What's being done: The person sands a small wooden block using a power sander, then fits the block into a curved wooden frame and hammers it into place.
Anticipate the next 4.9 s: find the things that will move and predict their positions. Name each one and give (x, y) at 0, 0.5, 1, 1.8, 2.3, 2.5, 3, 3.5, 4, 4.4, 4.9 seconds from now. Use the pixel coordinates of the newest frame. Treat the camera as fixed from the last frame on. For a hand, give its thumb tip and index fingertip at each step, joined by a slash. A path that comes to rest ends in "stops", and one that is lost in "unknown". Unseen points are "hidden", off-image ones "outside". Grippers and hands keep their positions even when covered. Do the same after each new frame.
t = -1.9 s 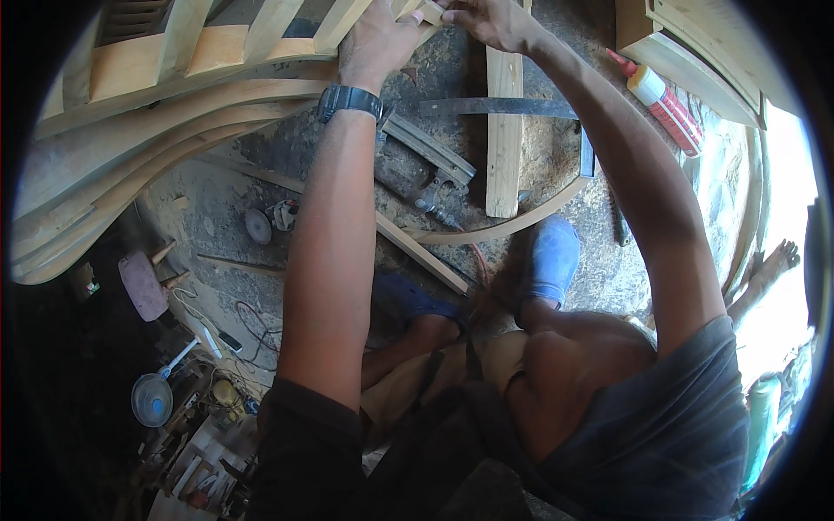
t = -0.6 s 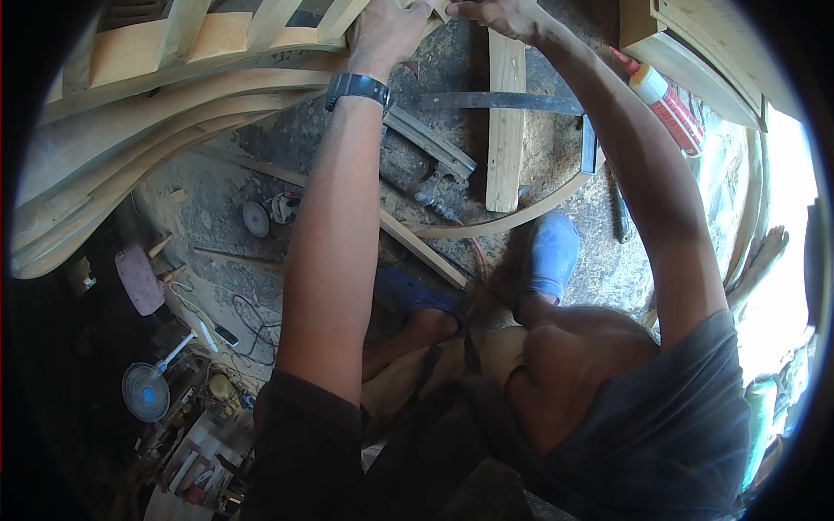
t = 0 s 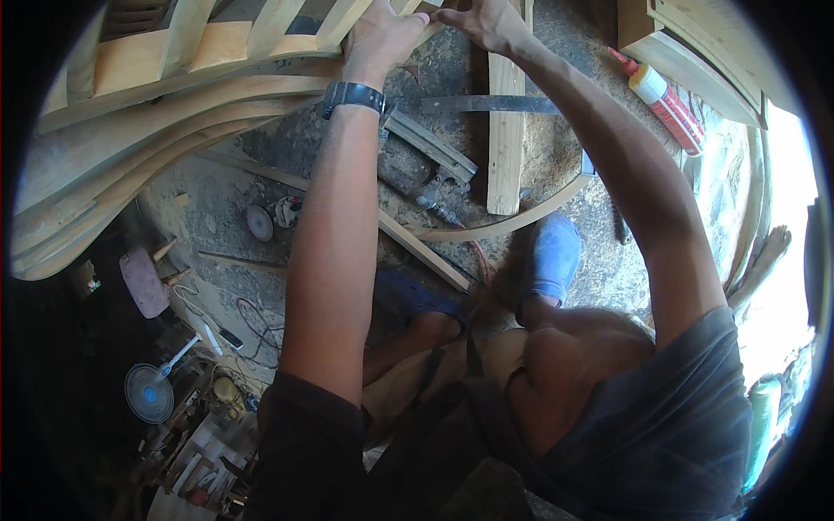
left hand: (424, 12)/outside (431, 8)/outside outside (444, 1)/outside (430, 5)/(401, 0) (439, 3)/(410, 1) (433, 3)/(412, 4) outside (434, 1)/outside (436, 4)/outside (429, 66)/(410, 15)
right hand: (440, 15)/outside (436, 7)/outside (439, 15)/outside (453, 11)/(437, 5) (438, 24)/(438, 7) (439, 16)/outside (443, 19)/(435, 3) (452, 15)/(444, 4) (439, 20)/(435, 3) (443, 22)/(436, 6) (474, 12)/outside

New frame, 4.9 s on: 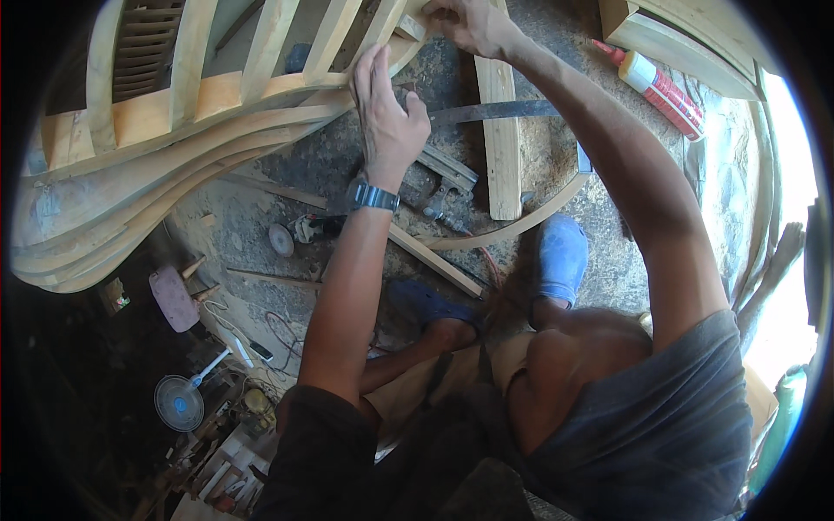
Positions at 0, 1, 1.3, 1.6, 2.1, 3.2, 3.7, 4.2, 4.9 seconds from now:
small wooden block: (410, 27) (410, 36) (404, 25) (388, 29) (394, 27) hidden hidden hidden hidden
left hand: (403, 89)/(376, 45) (392, 44)/(367, 21) (397, 40)/(381, 20) (398, 29)/(389, 22) (391, 30)/(370, 32) (397, 21)/(379, 15) (393, 19)/(378, 13) (407, 21)/(377, 14) (400, 26)/(378, 25)
right hand: (443, 27)/(420, 9) (409, 50)/(406, 26) (418, 31)/(390, 21) (406, 37)/(371, 21) (407, 31)/(385, 27) (401, 13)/(410, 26) (416, 22)/(422, 20) (411, 21)/(416, 22) (405, 24)/(398, 20)

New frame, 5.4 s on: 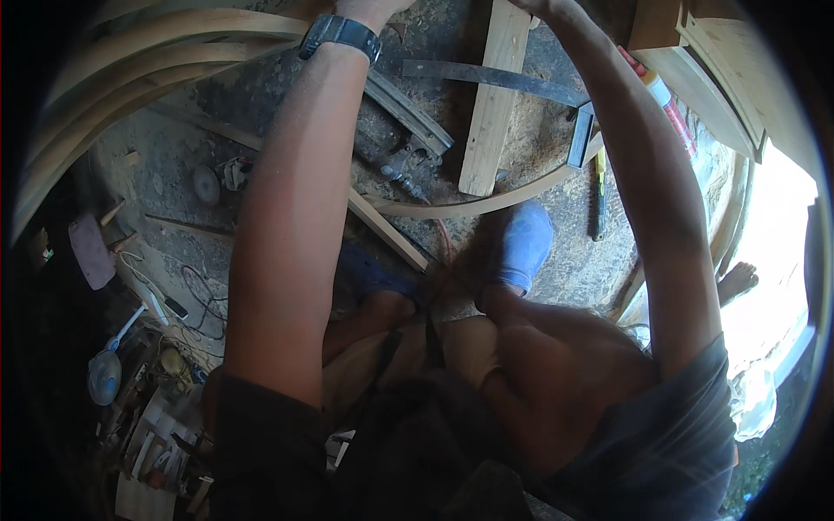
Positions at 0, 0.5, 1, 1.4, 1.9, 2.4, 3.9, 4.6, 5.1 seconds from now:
right hand: outside outside outside outside outside outside (415, 7)/(404, 5) outside outside

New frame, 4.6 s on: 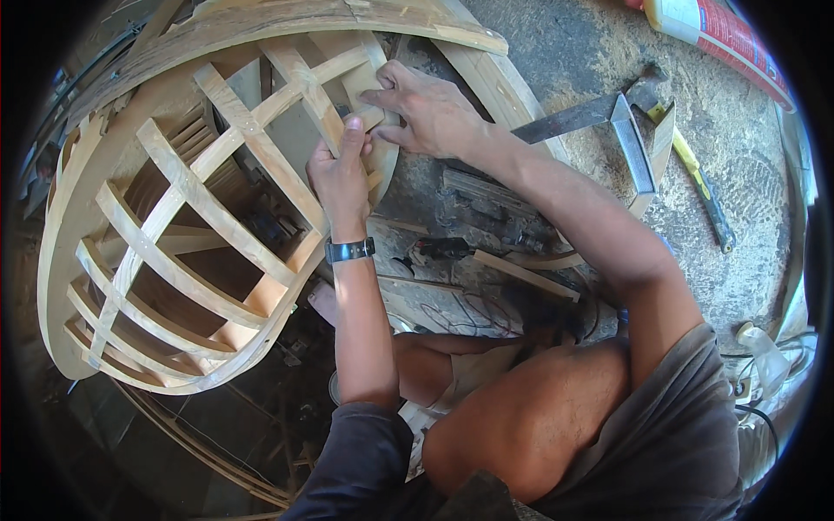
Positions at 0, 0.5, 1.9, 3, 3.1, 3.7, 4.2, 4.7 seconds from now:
small wooden block: (369, 117) (379, 112) (378, 113) (375, 110) (379, 104) (375, 114) stops
left hand: (355, 118)/(359, 120) (365, 108)/(361, 121) (376, 122)/(357, 118) stops
right hand: (380, 130)/(365, 97) (385, 126)/(374, 97) (392, 121)/(385, 94) (387, 100)/(372, 86) (389, 95)/(374, 81) (398, 102)/(379, 95) stops

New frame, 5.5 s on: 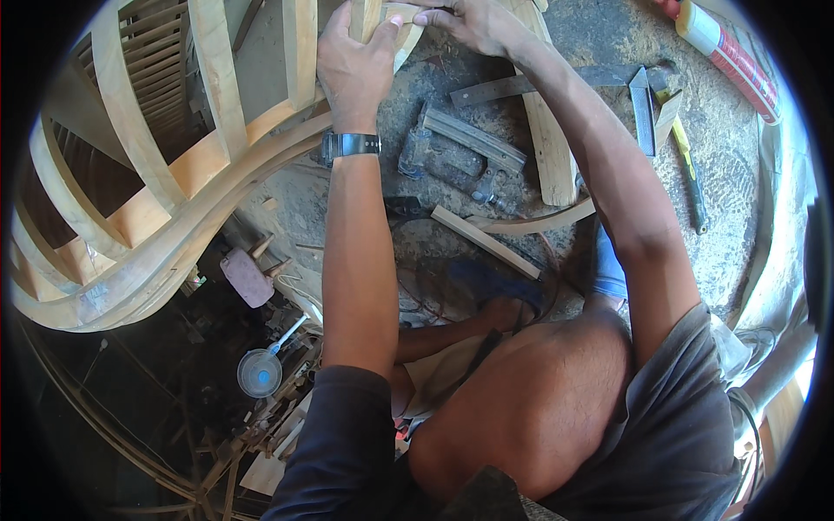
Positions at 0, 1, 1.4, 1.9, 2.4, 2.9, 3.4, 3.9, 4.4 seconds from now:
left hand: (401, 17)/(372, 8) (399, 12)/(372, 8) (393, 6)/(369, 18) (393, 4)/(369, 18) (393, 17)/(369, 15) (391, 10)/(372, 17) (389, 2)/(372, 18) (338, 5)/(357, 2) (422, 142)/(380, 126)
right hand: (418, 17)/outside (414, 11)/(396, 4) (406, 13)/outside (419, 9)/outside (413, 15)/(393, 1) (408, 5)/(396, 6) (405, 2)/(390, 6) outside (461, 39)/(461, 40)

